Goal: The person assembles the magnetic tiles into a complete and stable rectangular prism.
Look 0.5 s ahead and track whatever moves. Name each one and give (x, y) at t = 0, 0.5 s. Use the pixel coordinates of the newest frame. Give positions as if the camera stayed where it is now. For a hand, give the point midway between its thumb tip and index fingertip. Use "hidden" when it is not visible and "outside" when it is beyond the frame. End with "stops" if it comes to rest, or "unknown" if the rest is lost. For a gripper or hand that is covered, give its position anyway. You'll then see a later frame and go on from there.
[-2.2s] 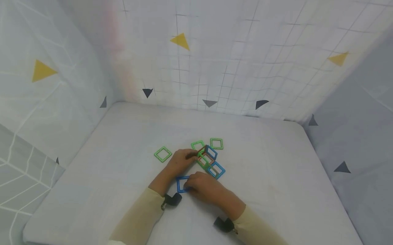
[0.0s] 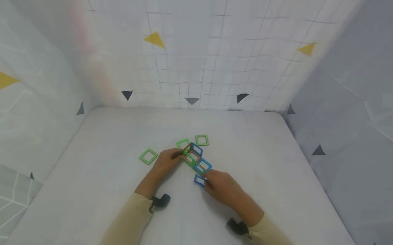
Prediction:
blue square magnetic tile: (200, 181) (212, 179)
right hand: (208, 181) (219, 180)

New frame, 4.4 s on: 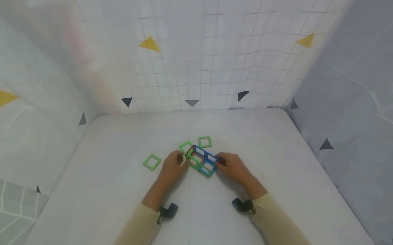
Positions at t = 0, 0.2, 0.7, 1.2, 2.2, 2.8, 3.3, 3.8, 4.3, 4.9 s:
blue square magnetic tile: (211, 159) (212, 159) (210, 164) (209, 171) (197, 174) stops
green square magnetic tile: (152, 162) (152, 162) (152, 162) (152, 162) (152, 162) (152, 162) (157, 161) (157, 162) (164, 161) (177, 166)
left hand: (191, 158) (194, 164) (202, 165) (199, 164) (203, 158) (193, 155) (165, 158) (161, 164) (171, 159) (183, 163)
right hand: (218, 162) (219, 164) (217, 172) (211, 182) (195, 183) (209, 181) (221, 165) stops

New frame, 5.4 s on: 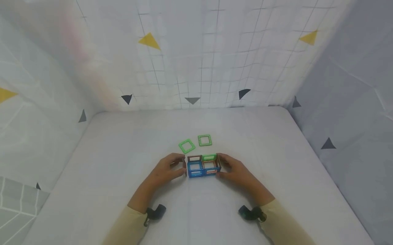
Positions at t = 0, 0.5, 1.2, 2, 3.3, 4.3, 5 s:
green square magnetic tile: (187, 146) (187, 146) (187, 146) (187, 146) (188, 146) (185, 147) (193, 157)
left hand: (190, 163) (192, 164) (193, 163) (186, 148) (191, 148) (188, 148) (196, 158)

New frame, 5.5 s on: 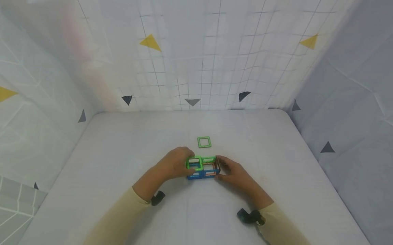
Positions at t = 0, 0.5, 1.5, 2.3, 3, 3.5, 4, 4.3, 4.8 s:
green square magnetic tile: (204, 142) (204, 142) (204, 142) (204, 142) (205, 145) (203, 142) (204, 144) (206, 150) (209, 158)
left hand: (198, 164) (200, 161) (204, 139) (208, 143) (207, 145) (205, 143) (205, 146) (208, 151) (211, 159)

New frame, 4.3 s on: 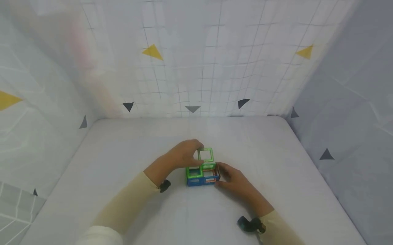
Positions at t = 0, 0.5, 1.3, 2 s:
green square magnetic tile: (206, 155) (209, 164) (211, 169) (211, 170)
left hand: (208, 157) (211, 164) (213, 170) (208, 168)

